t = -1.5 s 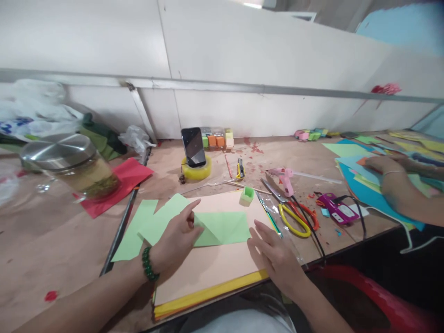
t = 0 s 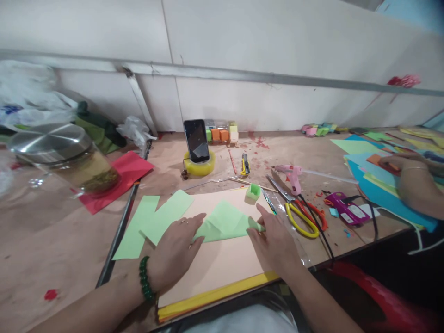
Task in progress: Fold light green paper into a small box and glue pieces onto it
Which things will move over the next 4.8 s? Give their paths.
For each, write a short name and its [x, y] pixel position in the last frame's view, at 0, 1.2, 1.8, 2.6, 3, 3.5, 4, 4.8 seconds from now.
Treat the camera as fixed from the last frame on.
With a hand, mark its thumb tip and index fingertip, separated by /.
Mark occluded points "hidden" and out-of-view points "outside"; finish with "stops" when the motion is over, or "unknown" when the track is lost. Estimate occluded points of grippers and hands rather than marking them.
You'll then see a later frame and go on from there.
light green square origami paper: [226, 223] [224, 212] [226, 237] [218, 220] stops
left hand: [198, 234]/[207, 220] [212, 230]/[224, 227] [213, 270]/[216, 262] [210, 260]/[219, 256] [212, 264]/[219, 259] [213, 263]/[216, 262] [212, 269]/[222, 264] [213, 269]/[223, 266]
right hand: [255, 225]/[254, 208] [274, 238]/[274, 221] [241, 256]/[239, 258] [231, 236]/[236, 238] [231, 234]/[236, 237] [230, 234]/[236, 237] [233, 233]/[235, 233] [240, 241]/[233, 216]

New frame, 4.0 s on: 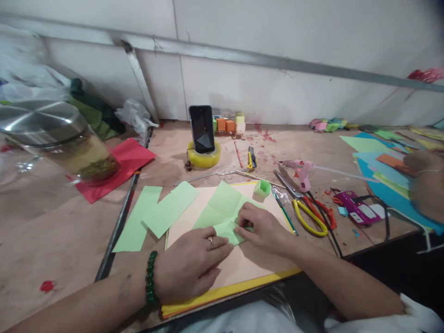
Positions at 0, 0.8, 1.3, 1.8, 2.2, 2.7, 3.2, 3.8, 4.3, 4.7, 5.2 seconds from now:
light green square origami paper: [223, 216] [225, 215] [228, 217] [227, 217] [228, 217] [225, 213] [228, 217] [224, 210] [212, 219] [226, 224] [222, 225]
left hand: [218, 265]/[229, 260] [219, 266]/[229, 262] [214, 269]/[222, 269] [213, 268]/[218, 270] [216, 263]/[212, 275] [216, 263]/[216, 272] [215, 263]/[214, 272] [211, 247]/[219, 242] [206, 261]/[212, 253] [222, 285]/[222, 257] [221, 282]/[216, 280]
right hand: [239, 228]/[242, 229] [246, 237]/[239, 211] [269, 228]/[255, 215] [248, 247]/[237, 251] [257, 238]/[249, 248] [230, 248]/[236, 242] [261, 230]/[268, 229] [248, 232]/[247, 239] [235, 246]/[227, 253] [246, 262]/[239, 272] [234, 238]/[244, 242]

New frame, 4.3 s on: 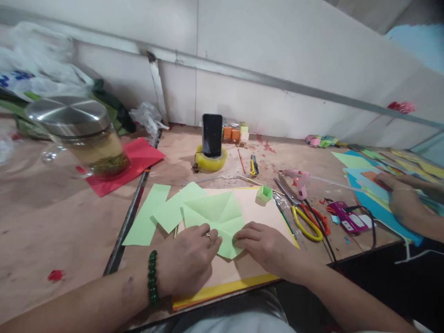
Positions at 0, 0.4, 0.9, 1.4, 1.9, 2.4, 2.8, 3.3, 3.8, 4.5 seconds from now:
light green square origami paper: [219, 218] [231, 224] stops
left hand: [213, 257]/[219, 251] [228, 281]/[228, 255] [228, 278]/[223, 276] [223, 272]/[220, 278] [223, 278]/[223, 282] [222, 284]/[222, 286] [220, 275]/[218, 280] [221, 272]/[222, 279] [223, 274]/[226, 277] [221, 273]/[227, 276]
right hand: [242, 244]/[234, 251] [251, 260]/[244, 269] [241, 237]/[249, 241] [238, 233]/[246, 238] [237, 233]/[246, 237] stops

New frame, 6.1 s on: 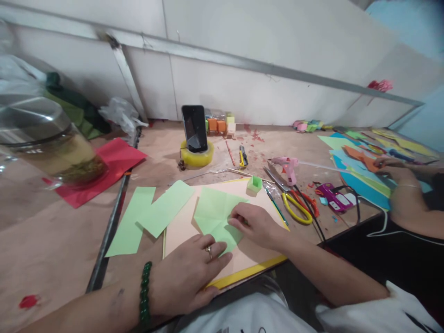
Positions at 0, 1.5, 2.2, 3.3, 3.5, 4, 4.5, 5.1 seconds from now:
light green square origami paper: [219, 216] [219, 217] [220, 218] [224, 217] [224, 215] [215, 221] [224, 224] [223, 220]
left hand: [218, 289]/[230, 261] [217, 273]/[227, 263] [215, 272]/[227, 262] [219, 268]/[227, 247] [218, 259]/[223, 242] [220, 260]/[222, 240] [207, 249]/[214, 251] [210, 252]/[209, 260]
right hand: [230, 221]/[233, 223] [229, 227]/[231, 216] [235, 225]/[234, 214] [246, 226]/[243, 205] [257, 217]/[245, 211] [241, 245]/[231, 237] [249, 237]/[235, 238] [233, 230]/[238, 236]

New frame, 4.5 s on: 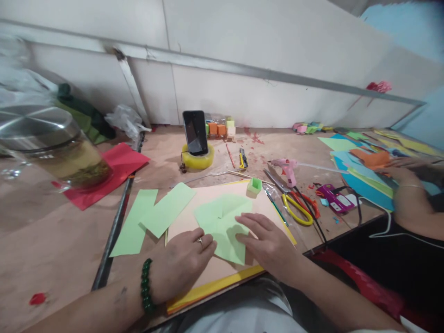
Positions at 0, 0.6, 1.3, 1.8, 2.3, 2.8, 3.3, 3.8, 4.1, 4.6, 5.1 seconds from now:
light green square origami paper: [224, 225] [224, 221] [222, 221] [223, 222] [223, 221] [227, 221] [227, 220] [227, 221] [224, 228] [221, 234] [216, 229]
left hand: [208, 249]/[215, 252] [211, 253]/[210, 260] [203, 256]/[216, 255] [205, 255]/[211, 263] [205, 257]/[211, 261] [205, 264]/[217, 259] [207, 261]/[209, 265] [209, 247]/[211, 253] [215, 253]/[223, 244] [213, 254]/[214, 257] [214, 272]/[208, 282]
right hand: [248, 238]/[236, 239] [233, 231]/[239, 237] [231, 228]/[239, 233] [233, 228]/[238, 231] [238, 234]/[241, 224] [256, 228]/[251, 230] [255, 232]/[245, 233] [263, 213]/[250, 212] [249, 238]/[250, 249] [241, 252]/[227, 255] [227, 238]/[234, 239]

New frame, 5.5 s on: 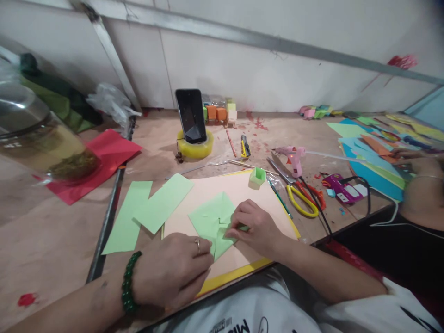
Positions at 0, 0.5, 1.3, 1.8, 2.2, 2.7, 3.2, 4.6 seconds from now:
left hand: [207, 268]/[204, 277] [201, 270]/[204, 277] [205, 273]/[213, 276] [209, 272]/[224, 264] [209, 270]/[227, 258] [211, 270]/[228, 259] [210, 272]/[220, 267] [223, 256]/[232, 242]
right hand: [225, 231]/[234, 231] [224, 230]/[234, 231] [228, 226]/[233, 228] [227, 224]/[233, 225] [231, 235]/[234, 211] [245, 225]/[237, 209] [241, 238]/[231, 240] [260, 244]/[243, 241]

